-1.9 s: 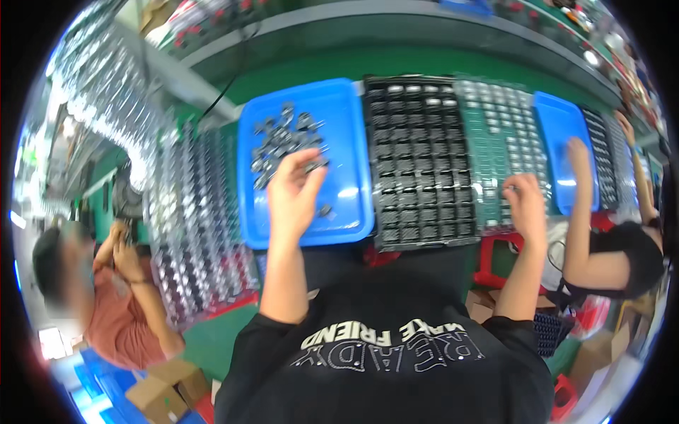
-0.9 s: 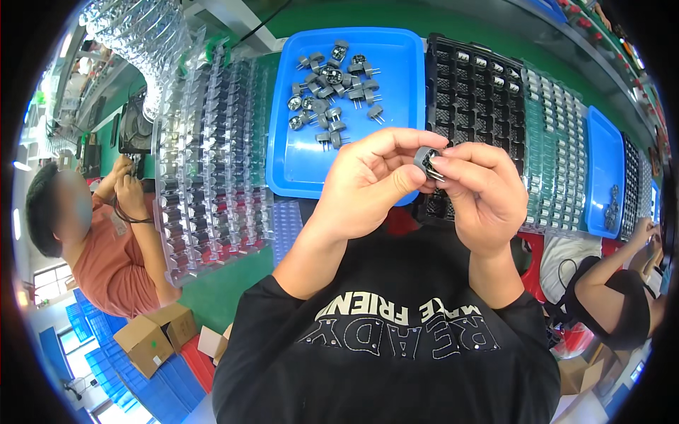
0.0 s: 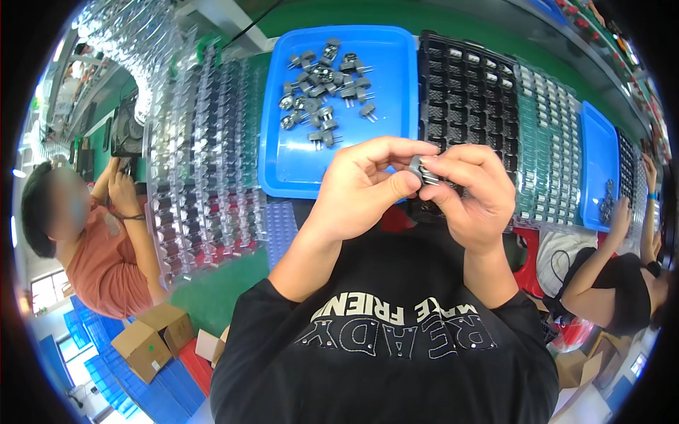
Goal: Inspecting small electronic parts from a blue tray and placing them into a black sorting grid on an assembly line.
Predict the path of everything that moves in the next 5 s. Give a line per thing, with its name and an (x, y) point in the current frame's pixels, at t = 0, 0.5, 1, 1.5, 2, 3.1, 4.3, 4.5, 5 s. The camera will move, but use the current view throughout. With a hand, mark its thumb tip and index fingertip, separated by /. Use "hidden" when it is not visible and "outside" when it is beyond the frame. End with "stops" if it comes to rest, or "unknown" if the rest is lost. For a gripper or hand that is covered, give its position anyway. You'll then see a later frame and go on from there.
gray two-pin plug base: (417, 166) (508, 99) (502, 96) stops
small silver metal cylinder: (430, 172) (480, 123) (506, 97) stops
gray two-pin plug base: hidden hidden (344, 140) (377, 135) (437, 156) (414, 171) (487, 92) stops
small silver metal cylinder: hidden hidden hidden hidden (450, 162) (423, 173) (491, 92) stops
gray two-pin plug base: hidden hidden hidden hidden hidden hidden (345, 127) (368, 136) (390, 145)
left hand: (421, 181)/(432, 150) (367, 183)/(371, 156) (351, 151)/(356, 126) (374, 147)/(377, 115) (423, 159)/(429, 128) (413, 181)/(410, 152) (342, 138)/(348, 99) (362, 145)/(367, 108) (366, 122)/(408, 135)
right hand: (420, 189)/(433, 162) (514, 103)/(514, 99) (537, 122)/(548, 121) (542, 122)/(544, 116) (449, 173)/(462, 148) (422, 186)/(435, 176) (541, 113)/(544, 110) (539, 107)/(542, 106) (542, 112)/(538, 100)

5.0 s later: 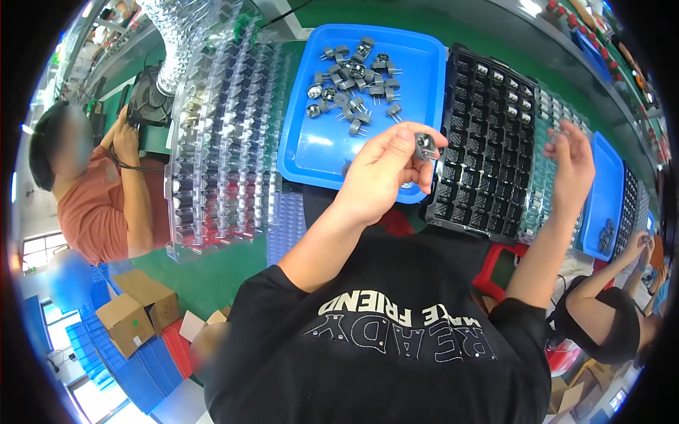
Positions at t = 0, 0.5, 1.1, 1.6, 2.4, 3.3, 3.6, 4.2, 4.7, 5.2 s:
gray two-pin plug base: (424, 146) (448, 174) (444, 182) (518, 144) (526, 135) stops
small silver metal cylinder: (553, 134) (457, 181) (453, 188) (525, 148) (530, 137) stops
gray two-pin plug base: hidden hidden hidden hidden (370, 143) (441, 160) (440, 167) (503, 123) (514, 128) (514, 128)
small silver metal cylinder: hidden hidden hidden hidden hidden (460, 174) (453, 176) (510, 124) (518, 130) (518, 130)
gray two-pin plug base: hidden hidden hidden hidden hidden hidden hidden hidden (390, 116) (418, 141)
left hand: (406, 121)/(440, 141) (438, 157)/(455, 155) (438, 173)/(453, 167) (378, 176)/(369, 145) (363, 151)/(368, 128) (422, 158)/(426, 136) (431, 176)/(426, 139) (402, 134)/(407, 109) (384, 125)/(387, 106) (416, 156)/(419, 119)
right hand: (560, 140)/(558, 128) (451, 188)/(464, 167) (446, 195)/(459, 174) (521, 152)/(526, 150) (551, 133)/(555, 133) (453, 181)/(469, 158) (438, 187)/(462, 165) (512, 132)/(514, 130) (541, 190)/(546, 176) (542, 203)/(543, 200)

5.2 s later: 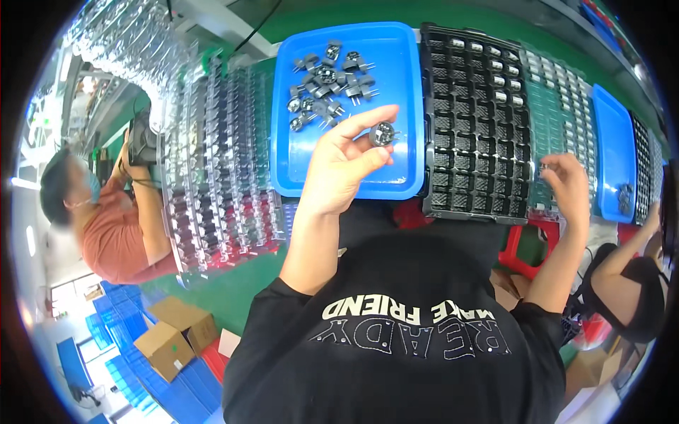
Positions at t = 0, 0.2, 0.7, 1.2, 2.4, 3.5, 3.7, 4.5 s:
gray two-pin plug base: (382, 134) (389, 140) (421, 161) (417, 165) (520, 115) stops
small silver metal cylinder: (544, 166) (553, 154) (437, 170) (429, 172) (524, 116) stops
gray two-pin plug base: hidden hidden hidden hidden (335, 119) (365, 116) (440, 124) (456, 138)
small silver metal cylinder: hidden hidden hidden hidden hidden (522, 151) (505, 142) (474, 146)
left hand: (390, 148)/(387, 109) (389, 150)/(390, 115) (415, 163)/(431, 140) (415, 168)/(428, 147) (330, 122)/(333, 114) (361, 119)/(364, 98) (429, 124)/(438, 94) (453, 154)/(460, 117)
right hand: (547, 169)/(548, 165) (551, 160)/(550, 152) (434, 184)/(442, 157) (425, 185)/(435, 157) (536, 180)/(546, 175) (524, 154)/(523, 143) (502, 154)/(510, 131) (466, 160)/(483, 133)

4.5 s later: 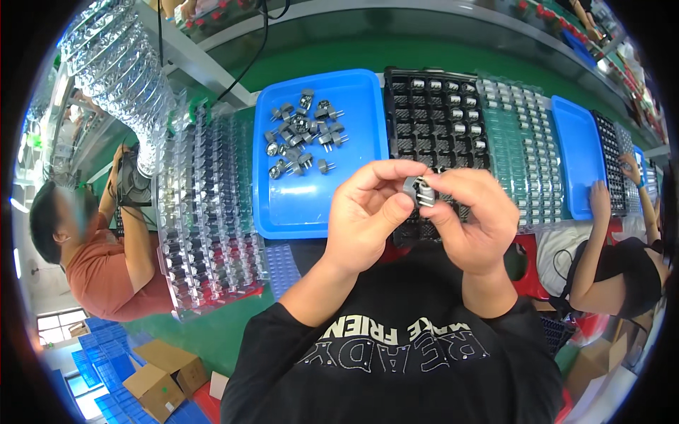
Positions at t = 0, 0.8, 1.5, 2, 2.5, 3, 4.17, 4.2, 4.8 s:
gray two-pin plug base: (413, 188) (444, 192) (479, 166) (479, 166) (479, 166) (479, 166) hidden hidden hidden
small silver metal cylinder: (425, 194) (454, 192) (483, 167) (483, 167) (483, 167) (483, 167) hidden hidden hidden
gray two-pin plug base: hidden hidden (306, 191) (307, 189) (344, 168) (378, 209) (457, 147) stops
small silver metal cylinder: hidden hidden hidden hidden hidden (393, 215) hidden hidden (462, 152)
gray two-pin plug base: hidden hidden hidden hidden hidden hidden (303, 166) (303, 166) (331, 172)
left hand: (409, 202)/(414, 170) (364, 200)/(365, 169) (317, 194)/(312, 178) (317, 194)/(314, 171) (340, 182)/(340, 153) (368, 209)/(381, 186) (311, 171)/(308, 157) (311, 169)/(309, 157) (338, 189)/(336, 150)
right hand: (420, 205)/(433, 182) (459, 192)/(465, 187) (515, 173)/(521, 162) (517, 160)/(528, 158) (533, 149)/(536, 147) (399, 218)/(404, 198) (470, 153)/(469, 150) (469, 154)/(468, 151) (528, 147)/(528, 144)

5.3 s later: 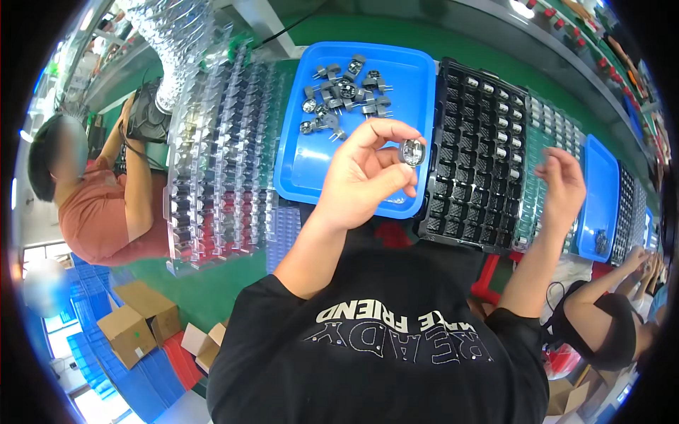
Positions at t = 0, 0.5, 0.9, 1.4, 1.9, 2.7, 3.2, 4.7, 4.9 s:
gray two-pin plug base: (412, 153) (430, 164) (433, 162) (490, 105) (483, 97) (483, 97) (483, 97) (483, 97) hidden
small silver metal cylinder: (544, 155) (441, 172) (442, 161) (473, 119) (487, 98) (487, 98) (487, 98) (487, 98) hidden
gray two-pin plug base: hidden hidden hidden hidden hidden (417, 156) (433, 177) (484, 113) (484, 113)
small silver metal cylinder: hidden hidden hidden hidden hidden (513, 159) (450, 182) (488, 114) (488, 114)
gray two-pin plug base: hidden hidden hidden hidden hidden hidden hidden (376, 121) (385, 132)
left hand: (405, 170)/(408, 132) (421, 173)/(424, 126) (430, 178)/(425, 129) (384, 126)/(381, 102) (372, 98)/(363, 91) (417, 158)/(424, 128) (438, 192)/(447, 150) (377, 134)/(371, 116) (389, 149)/(389, 117)
right hand: (547, 158)/(547, 148) (431, 183)/(448, 161) (438, 177)/(448, 167) (498, 106)/(496, 104) (551, 143)/(563, 146) (520, 165)/(520, 150) (440, 197)/(457, 172) (525, 118)/(536, 119) (534, 116)/(537, 117)

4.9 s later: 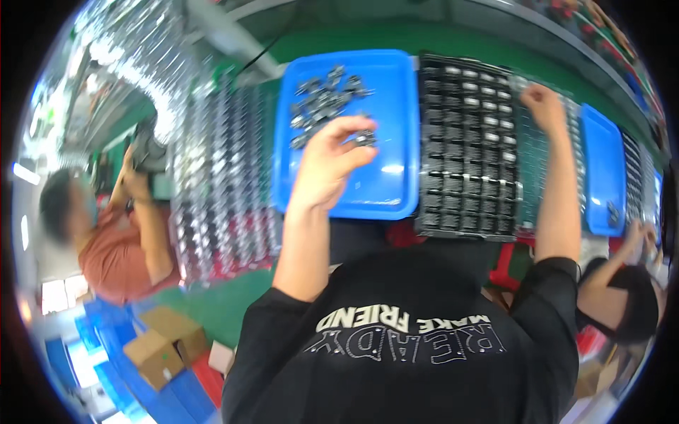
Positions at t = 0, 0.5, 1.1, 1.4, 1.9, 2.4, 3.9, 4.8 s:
gray two-pin plug base: (363, 139) (377, 169) (406, 191) (403, 193) (428, 139) hidden (441, 92) (441, 92)
small silver metal cylinder: hidden (511, 103) (418, 202) (414, 203) (438, 140) hidden (445, 93) (445, 93)
gray two-pin plug base: hidden hidden hidden hidden hidden (352, 126) (410, 176) (410, 190)
left hand: (371, 154)/(367, 123) (371, 172)/(386, 146) (397, 199)/(411, 168) (400, 200)/(407, 168) (388, 160)/(383, 135) (357, 130)/(354, 120) (404, 194)/(415, 150) (410, 207)/(417, 167)
right hand: (522, 96)/(525, 96) (518, 109)/(516, 95) (412, 218)/(425, 179) (408, 220)/(419, 182) (450, 143)/(454, 140) (436, 67)/(433, 64) (415, 198)/(428, 167) (417, 206)/(432, 188)

